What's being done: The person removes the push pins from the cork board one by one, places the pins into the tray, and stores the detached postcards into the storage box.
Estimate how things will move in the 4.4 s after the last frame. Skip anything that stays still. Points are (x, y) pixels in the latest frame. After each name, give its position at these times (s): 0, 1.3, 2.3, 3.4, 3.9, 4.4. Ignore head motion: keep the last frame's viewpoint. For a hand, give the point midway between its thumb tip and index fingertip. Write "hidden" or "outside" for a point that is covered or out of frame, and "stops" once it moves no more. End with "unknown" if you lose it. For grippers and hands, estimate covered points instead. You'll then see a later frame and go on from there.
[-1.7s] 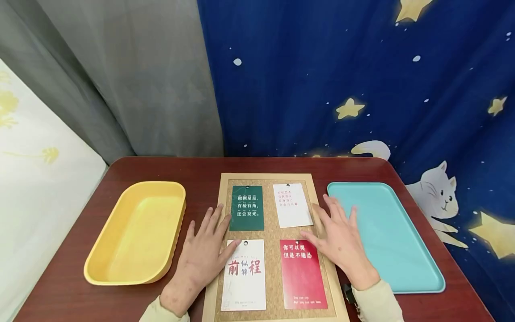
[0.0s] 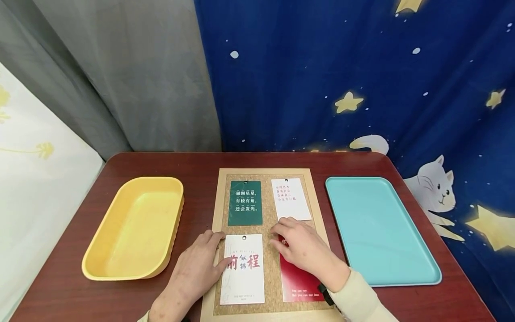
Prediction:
left hand: (224, 249) (222, 267) (221, 273) (225, 281) stops
right hand: (266, 241) (243, 243) (238, 245) (237, 240) stops

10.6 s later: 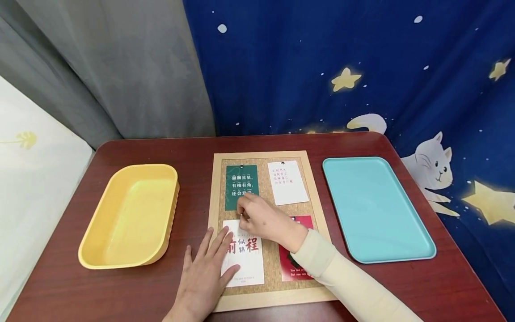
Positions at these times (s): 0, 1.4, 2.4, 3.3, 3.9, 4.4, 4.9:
small dark metal push pin: (242, 216) (251, 209) hidden hidden hidden hidden hidden
right hand: (237, 219) (246, 213) (265, 198) (274, 194) (283, 190) (293, 189) (307, 185)

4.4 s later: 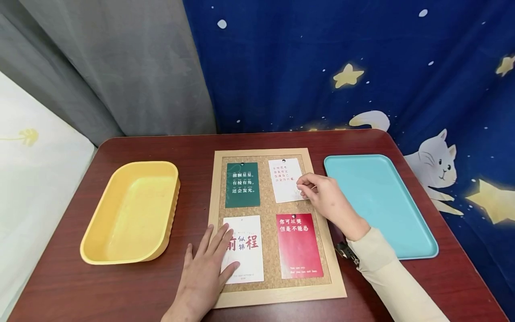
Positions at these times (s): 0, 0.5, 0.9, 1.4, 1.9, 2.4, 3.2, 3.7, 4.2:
right hand: (294, 187) (308, 183) (319, 181) (327, 181) (334, 181) (337, 184) (343, 187) (346, 192) (346, 195)

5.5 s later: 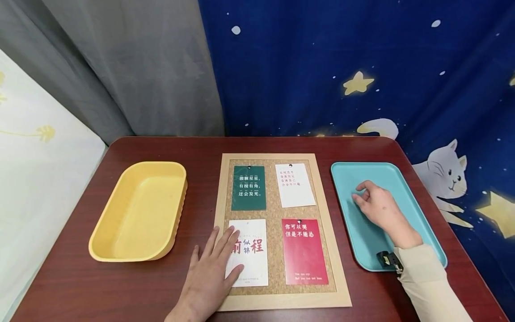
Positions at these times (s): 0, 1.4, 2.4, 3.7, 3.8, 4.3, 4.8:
left hand: (236, 249) (236, 260) (238, 269) stops
right hand: (351, 193) (299, 204) (281, 216) (263, 224) stops

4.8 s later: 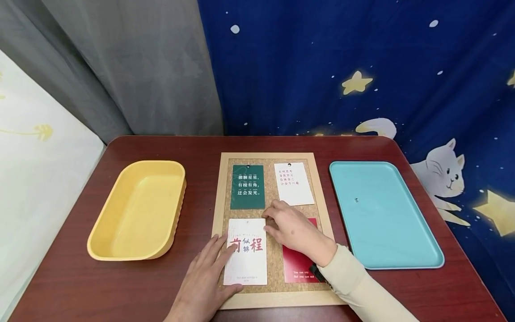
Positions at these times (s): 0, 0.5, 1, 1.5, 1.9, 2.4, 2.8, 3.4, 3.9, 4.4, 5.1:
white postcard with large red and blue characters: (246, 251) (246, 251) (246, 251) (244, 245) (242, 239) (241, 235) (240, 236) (236, 233) (230, 229) (224, 227) (215, 224)
right hand: (259, 225) (258, 224) (257, 222) (257, 215) (257, 211) (258, 206) (256, 207) (251, 203) (245, 199) (239, 197) (231, 193)

